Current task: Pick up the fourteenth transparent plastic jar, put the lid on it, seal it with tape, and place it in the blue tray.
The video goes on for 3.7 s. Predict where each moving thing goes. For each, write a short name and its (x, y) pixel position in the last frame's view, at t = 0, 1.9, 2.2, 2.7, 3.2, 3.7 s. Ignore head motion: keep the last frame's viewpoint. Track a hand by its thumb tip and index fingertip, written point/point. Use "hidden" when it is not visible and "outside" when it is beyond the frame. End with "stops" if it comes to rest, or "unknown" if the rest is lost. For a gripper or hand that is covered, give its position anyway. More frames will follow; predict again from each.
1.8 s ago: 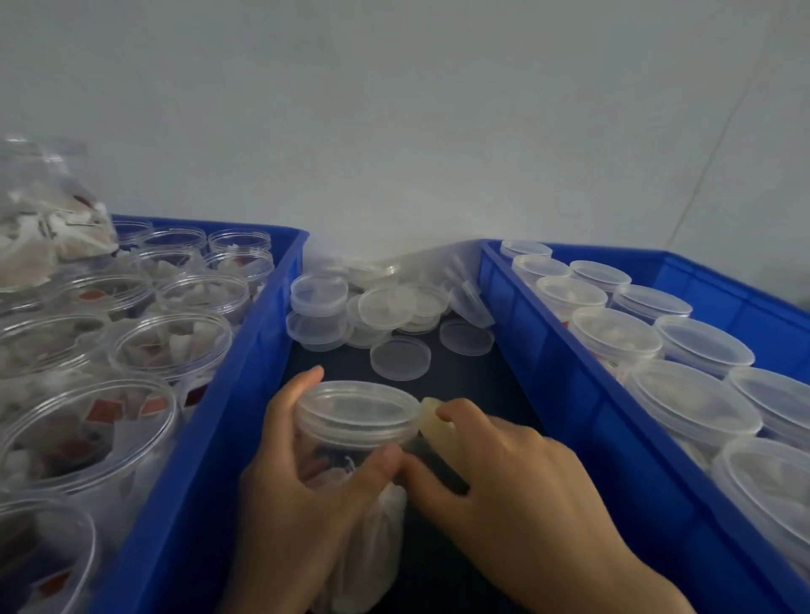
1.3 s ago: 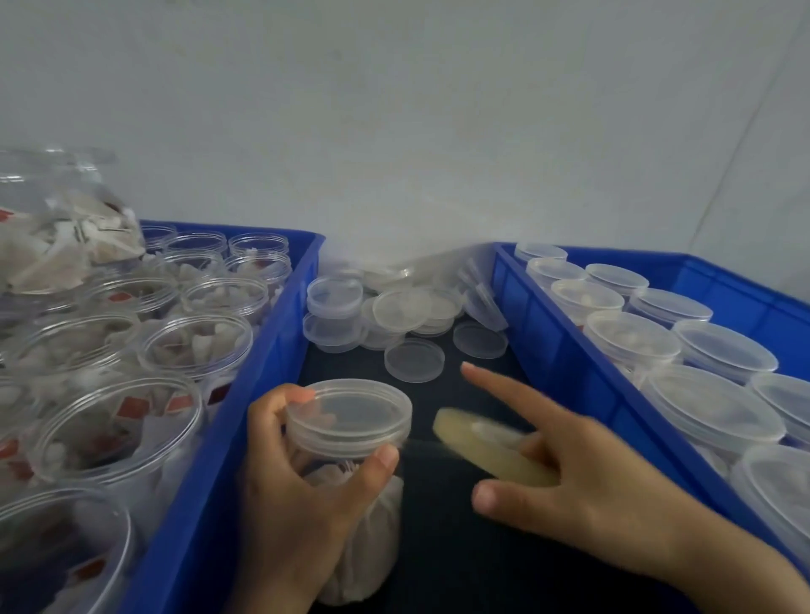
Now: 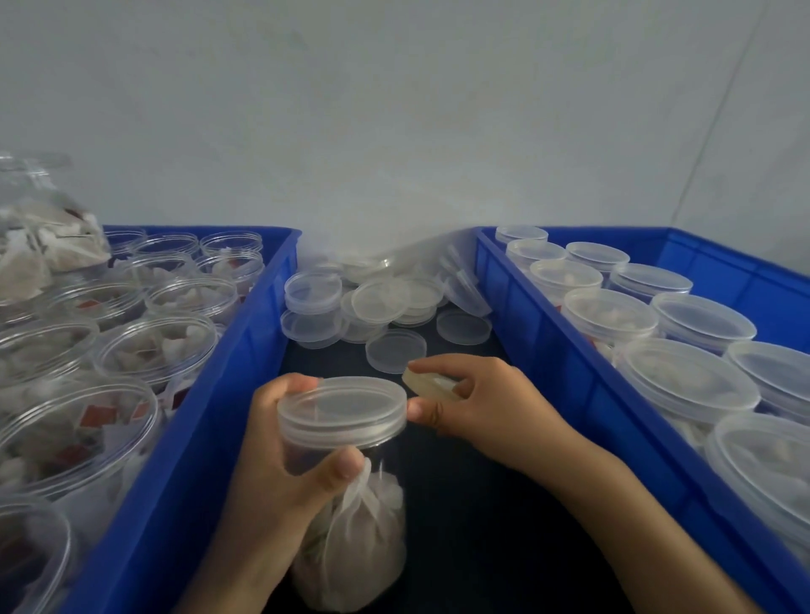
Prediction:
clear plastic jar of tea bags with lid: (347, 496) (389, 492) (392, 485) (389, 465) (380, 455) outside
roll of clear yellowish tape: (437, 386) hidden (466, 433) (457, 421) stops
left hand: (371, 491)/(331, 374) (455, 418)/(417, 382) (438, 342)/(417, 357) (337, 406)/(353, 378) (331, 401)/(355, 374) outside

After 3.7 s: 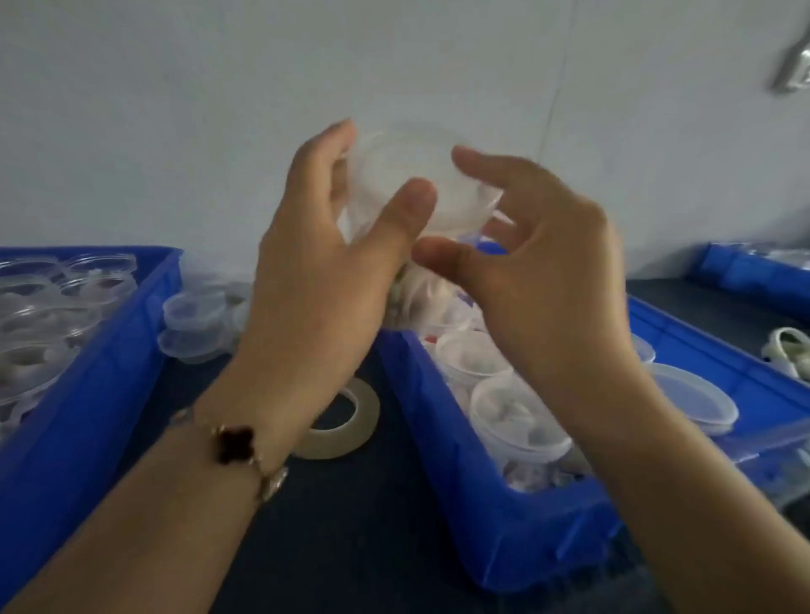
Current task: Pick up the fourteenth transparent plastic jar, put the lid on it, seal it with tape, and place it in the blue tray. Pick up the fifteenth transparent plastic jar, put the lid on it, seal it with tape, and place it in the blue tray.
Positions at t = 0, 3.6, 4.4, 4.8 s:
clear plastic jar of tea bags with lid: (420, 228) hidden (471, 309) (471, 309)

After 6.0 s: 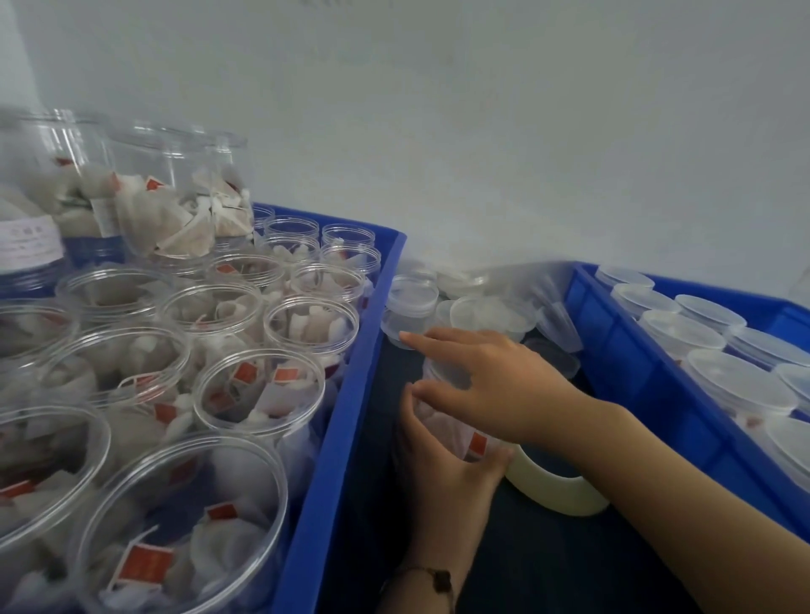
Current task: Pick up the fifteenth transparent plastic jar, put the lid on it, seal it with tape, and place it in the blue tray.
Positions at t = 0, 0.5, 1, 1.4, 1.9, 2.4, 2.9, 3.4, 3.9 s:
roll of clear yellowish tape: (557, 468) (557, 468) (557, 468) (557, 468) (557, 468) (557, 468) (566, 451) (627, 484) (611, 496)
left hand: (519, 449)/(422, 371) (479, 458)/(426, 393) (520, 459)/(436, 367) (490, 453)/(415, 368) (486, 467)/(425, 389) (504, 460)/(421, 376) (514, 434)/(392, 359) (577, 466)/(554, 408) (544, 455)/(534, 454)
right hand: (410, 379)/(394, 323) (401, 372)/(410, 356) (430, 347)/(486, 349) (425, 350)/(430, 351) (402, 374)/(399, 350) (446, 318)/(433, 321) (516, 485)/(527, 458) (645, 463)/(614, 505) (627, 477)/(599, 514)

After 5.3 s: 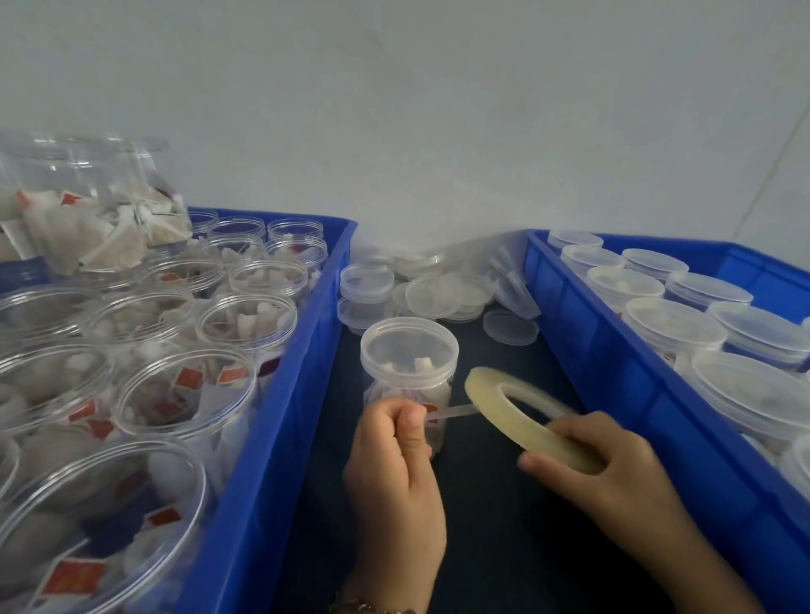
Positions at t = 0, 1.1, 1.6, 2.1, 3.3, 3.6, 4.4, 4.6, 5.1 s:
roll of clear yellowish tape: (534, 419) (546, 390) (541, 389) (531, 391) (534, 341) (527, 360) (498, 354) (494, 356) (516, 356)
clear plastic jar of red-tagged tea bags: (409, 386) (409, 386) (409, 386) (409, 386) (446, 420) (450, 429) (488, 440) (492, 443) (466, 424)
round translucent plastic lid: (409, 348) (409, 348) (409, 348) (409, 348) (443, 345) (447, 352) (491, 359) (497, 364) (479, 354)
left hand: (419, 399)/(435, 417) (389, 390)/(388, 392) (383, 385)/(376, 388) (365, 378)/(335, 372) (488, 387)/(431, 343) (476, 394)/(446, 360) (492, 432)/(499, 390) (481, 398)/(509, 361) (436, 360)/(429, 347)
right hand: (511, 461)/(526, 449) (495, 433)/(524, 412) (490, 436)/(520, 416) (480, 441)/(510, 420) (514, 367)/(511, 335) (509, 380)/(517, 353) (496, 392)/(506, 371) (489, 408)/(502, 377) (521, 382)/(524, 390)

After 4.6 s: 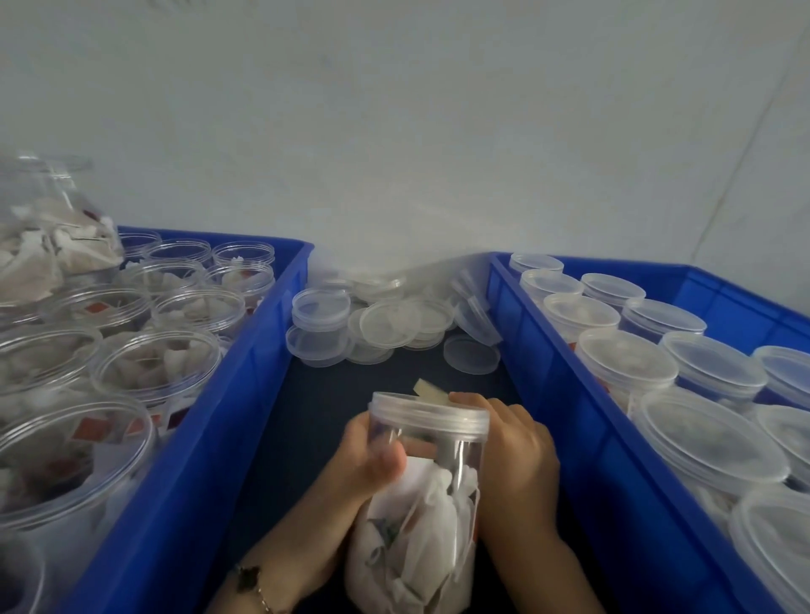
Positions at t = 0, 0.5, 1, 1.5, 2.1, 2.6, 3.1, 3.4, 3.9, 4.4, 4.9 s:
roll of clear yellowish tape: (438, 395) (461, 396) (448, 413) (459, 394) (456, 374) (464, 389) (483, 369) (489, 366) (458, 365) (445, 378) (429, 378)
clear plastic jar of red-tagged tea bags: (420, 506) (403, 475) (364, 454) (360, 451) (406, 471) (345, 437) (348, 447) (367, 459) (404, 475) (432, 492) (386, 485)
round translucent plastic lid: (429, 413) (419, 395) (366, 376) (362, 376) (405, 380) (340, 363) (349, 363) (376, 371) (410, 370) (439, 395) (393, 403)
left hand: (390, 468)/(451, 402) (367, 406)/(370, 385) (434, 441)/(309, 356) (414, 437)/(316, 349) (424, 476)/(392, 377) (393, 417)/(302, 338) (394, 427)/(338, 347) (395, 448)/(375, 366) (402, 480)/(417, 386) (448, 433)/(435, 402) (428, 442)/(375, 365)
right hand: (438, 450)/(451, 415) (471, 421)/(473, 431) (426, 435)/(426, 373) (474, 421)/(471, 392) (493, 398)/(481, 390) (481, 408)/(481, 379) (510, 397)/(509, 362) (507, 396)/(510, 368) (496, 389)/(487, 371) (446, 423)/(472, 373) (438, 426)/(457, 350)

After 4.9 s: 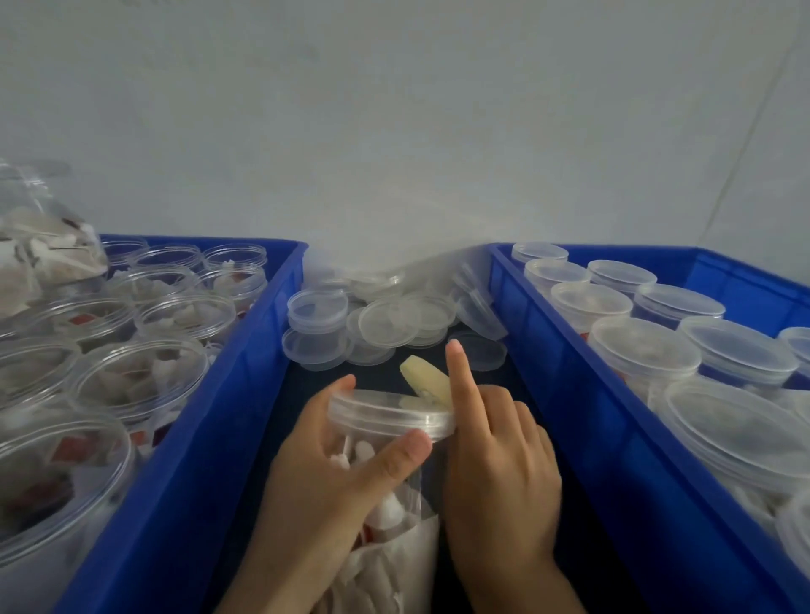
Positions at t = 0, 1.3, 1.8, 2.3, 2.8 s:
roll of clear yellowish tape: (430, 382) (465, 413) (456, 410) (429, 410) (457, 421)
clear plastic jar of red-tagged tea bags: (386, 506) (358, 501) (357, 495) (356, 489) (350, 476)
round translucent plastic lid: (391, 413) (361, 403) (359, 405) (357, 407) (351, 418)
left hand: (431, 457)/(370, 371) (361, 462)/(354, 360) unknown
right hand: (442, 432)/(459, 351) (453, 434)/(453, 351) (449, 434)/(437, 388) (430, 425)/(400, 390) (441, 435)/(431, 379)

